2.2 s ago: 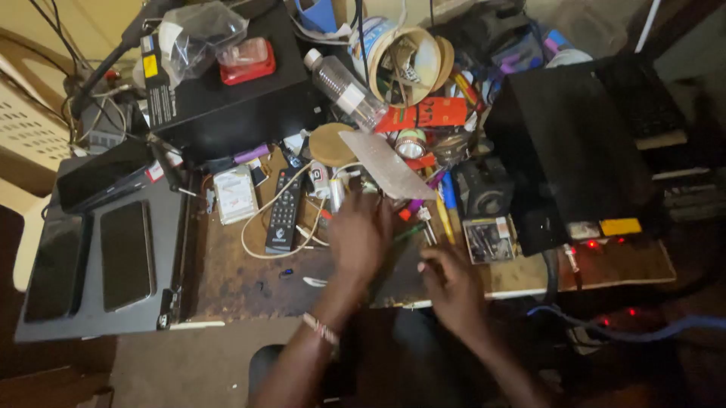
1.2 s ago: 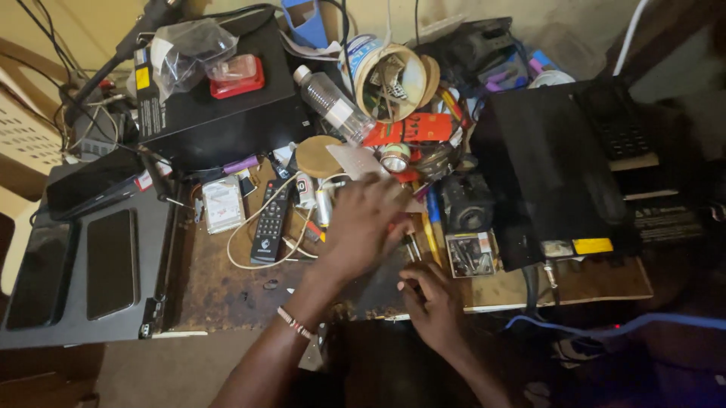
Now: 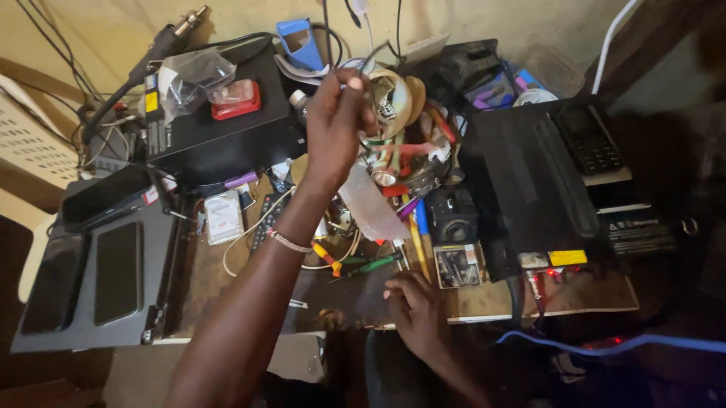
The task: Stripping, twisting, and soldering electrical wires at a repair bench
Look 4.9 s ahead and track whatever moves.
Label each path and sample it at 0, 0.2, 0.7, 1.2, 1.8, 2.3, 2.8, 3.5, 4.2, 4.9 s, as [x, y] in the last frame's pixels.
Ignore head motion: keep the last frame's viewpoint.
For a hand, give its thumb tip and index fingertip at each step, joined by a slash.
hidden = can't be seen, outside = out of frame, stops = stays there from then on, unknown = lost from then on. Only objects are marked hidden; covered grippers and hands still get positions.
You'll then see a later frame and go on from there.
black cable with red and white inner wires: [365, 66] [356, 67] [398, 208] [425, 297] [370, 326] [363, 338] [366, 343] [368, 352] [350, 357] [297, 366]
left hand: [359, 80]/[368, 92] [347, 81]/[361, 87] [343, 285]/[358, 289] outside/[407, 402] [361, 343]/[360, 312] [367, 368]/[360, 344] [365, 375]/[361, 350] [372, 374]/[364, 347] [350, 363]/[350, 352] [261, 340]/[255, 333]
right hand: [392, 292]/[387, 288] [392, 292]/[387, 286] [433, 274]/[427, 265] [426, 251]/[418, 240] [374, 389]/[364, 395] [415, 370]/[390, 358] [408, 381]/[400, 374] [386, 393]/[378, 353] [388, 406]/outside [426, 407]/outside

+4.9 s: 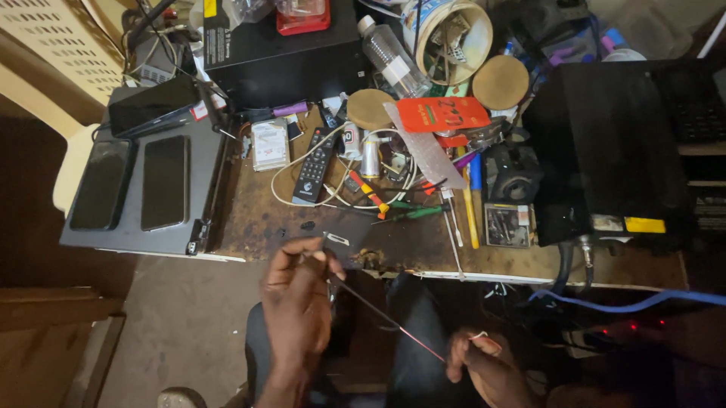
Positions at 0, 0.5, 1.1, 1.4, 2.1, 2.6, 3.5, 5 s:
black cable with red and white inner wires: [346, 288] [364, 297] [370, 277] [408, 316] [372, 280] [363, 279] hidden [363, 351]
left hand: [322, 254]/[318, 246] [349, 273]/[350, 261] [356, 286]/[359, 253] [409, 322]/[410, 320] [369, 292]/[377, 310] [358, 290]/[367, 301] [377, 381]/[358, 362] [347, 365]/[354, 372]
right hand: [463, 345]/[459, 358] [458, 363]/[441, 368] [405, 332]/[392, 334] [407, 333]/[387, 315] [417, 366]/[407, 369] [457, 327]/[448, 313] [428, 396]/[413, 367] [426, 274]/[430, 282]

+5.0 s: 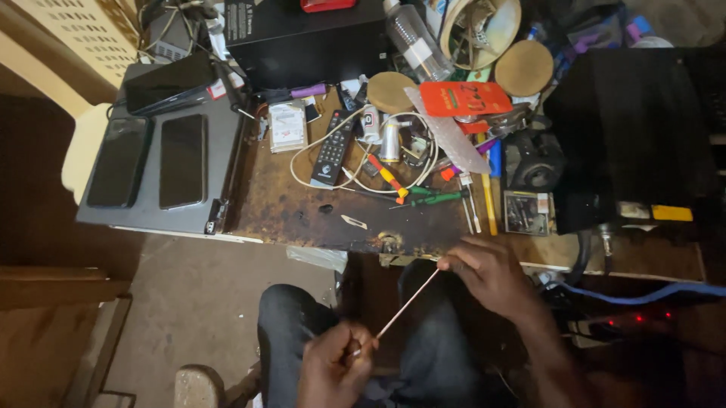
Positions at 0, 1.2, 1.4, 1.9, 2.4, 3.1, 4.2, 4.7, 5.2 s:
black cable with red and white inner wires: [380, 334] [394, 347] [389, 345] [378, 346] [377, 345] [385, 341] [392, 328] stops
metal nail clipper: hidden hidden hidden hidden hidden hidden [411, 310] [433, 285] [455, 260]
left hand: [365, 347]/[371, 354] [388, 351]/[390, 358] [379, 352]/[383, 357] [369, 352]/[373, 356] [369, 350]/[373, 355] [375, 347]/[380, 350] [377, 341]/[386, 347] [380, 336]/[384, 344] [375, 351]/[381, 348]
right hand: [444, 260]/[447, 268] [495, 166]/[499, 163] [497, 167]/[503, 169] [505, 164]/[502, 165] [504, 164]/[508, 163] [497, 160]/[508, 156] [394, 320]/[390, 332] [414, 268]/[402, 278] [432, 236]/[429, 225]

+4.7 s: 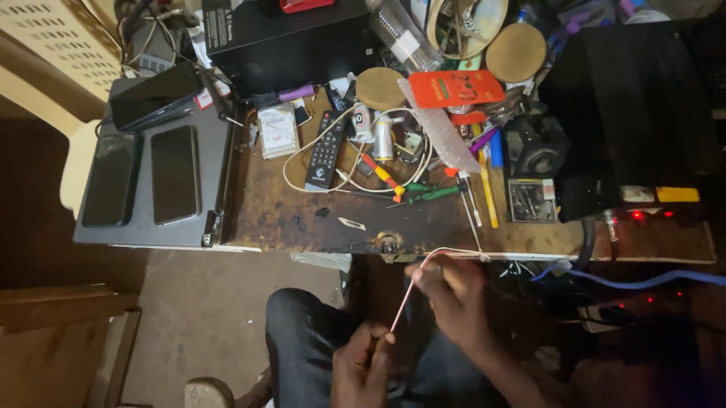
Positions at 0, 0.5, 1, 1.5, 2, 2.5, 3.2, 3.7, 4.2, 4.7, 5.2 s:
black cable with red and white inner wires: [397, 320] [397, 324] [390, 314] [401, 308] [406, 307] [401, 299] [400, 311] [402, 308] [418, 321] [419, 280] [420, 277]
metal nail clipper: [439, 283] [461, 256] [483, 229] [430, 291] [432, 299] [419, 300] [417, 311] [455, 306] [423, 288] [422, 233] [442, 270]
left hand: [388, 337]/[393, 345] [384, 353]/[390, 349] [383, 327]/[390, 333] [405, 320]/[410, 311] [415, 316]/[425, 331] [410, 311]/[419, 303] [412, 313]/[417, 301] [396, 316]/[396, 293] [412, 330]/[408, 323] [418, 292]/[434, 279] [422, 291]/[422, 260]
right hand: [419, 267]/[407, 278] [436, 233]/[432, 222] [461, 231]/[460, 213] [439, 296]/[426, 288] [442, 290]/[433, 290] [433, 321]/[419, 294] [428, 319]/[411, 291] [457, 319]/[452, 298] [430, 293]/[416, 287] [421, 232]/[415, 231] [445, 282]/[438, 262]

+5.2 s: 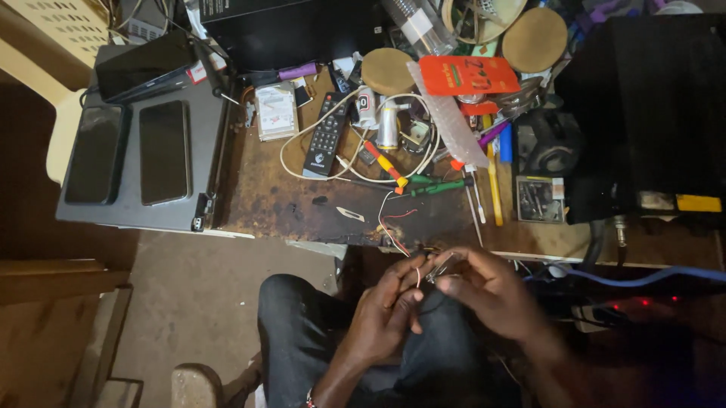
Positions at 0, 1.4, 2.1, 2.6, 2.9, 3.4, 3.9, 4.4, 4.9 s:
left hand: [419, 293]/[420, 259] [425, 293]/[422, 255] [424, 290]/[419, 248] [427, 290]/[420, 251] [426, 290]/[422, 247] [427, 289]/[424, 253] [412, 278]/[422, 268] [416, 281]/[424, 271] [417, 284]/[419, 281]
right hand: [443, 282]/[436, 261] [435, 271]/[430, 264] [434, 272]/[429, 258] [430, 273]/[427, 260] [432, 273]/[428, 262] [435, 266]/[432, 261] stops

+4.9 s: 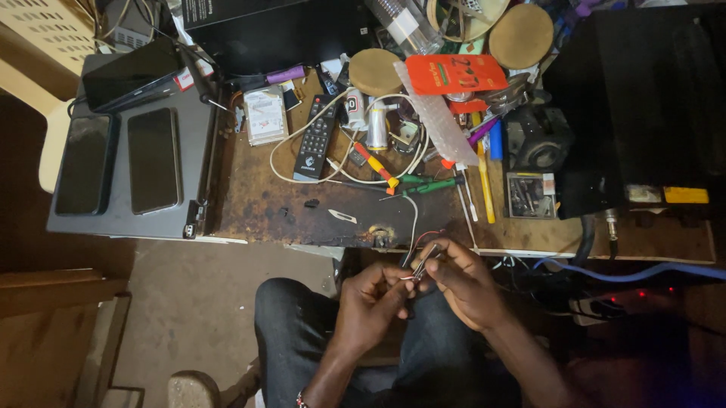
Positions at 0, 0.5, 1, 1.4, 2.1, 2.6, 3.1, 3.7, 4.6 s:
black cable with red and white inner wires: [406, 281] [409, 287] [411, 291] [411, 293] [401, 298] [432, 173] [472, 17] stops
short red and white wire pair: hidden hidden hidden hidden [380, 214] [275, 206] [345, 235] [403, 342] [407, 331]
metal nail clipper: [425, 263] [428, 264] [428, 264] [428, 264] [420, 306] [434, 274] [450, 236] [443, 260] [432, 295]
left hand: [409, 283]/[411, 280] [415, 284]/[414, 286] [414, 283]/[413, 286] [415, 285]/[412, 288] [386, 257]/[384, 254] [292, 249]/[289, 243] [361, 302]/[364, 294] [382, 322]/[382, 349] [392, 319]/[394, 318]
right hand: [429, 263]/[422, 260] [433, 261]/[428, 247] [431, 263]/[426, 262] [430, 263]/[426, 263] [394, 308]/[388, 298] [432, 233]/[433, 271] [447, 201]/[427, 195] [407, 323]/[404, 325] [427, 310]/[420, 277]

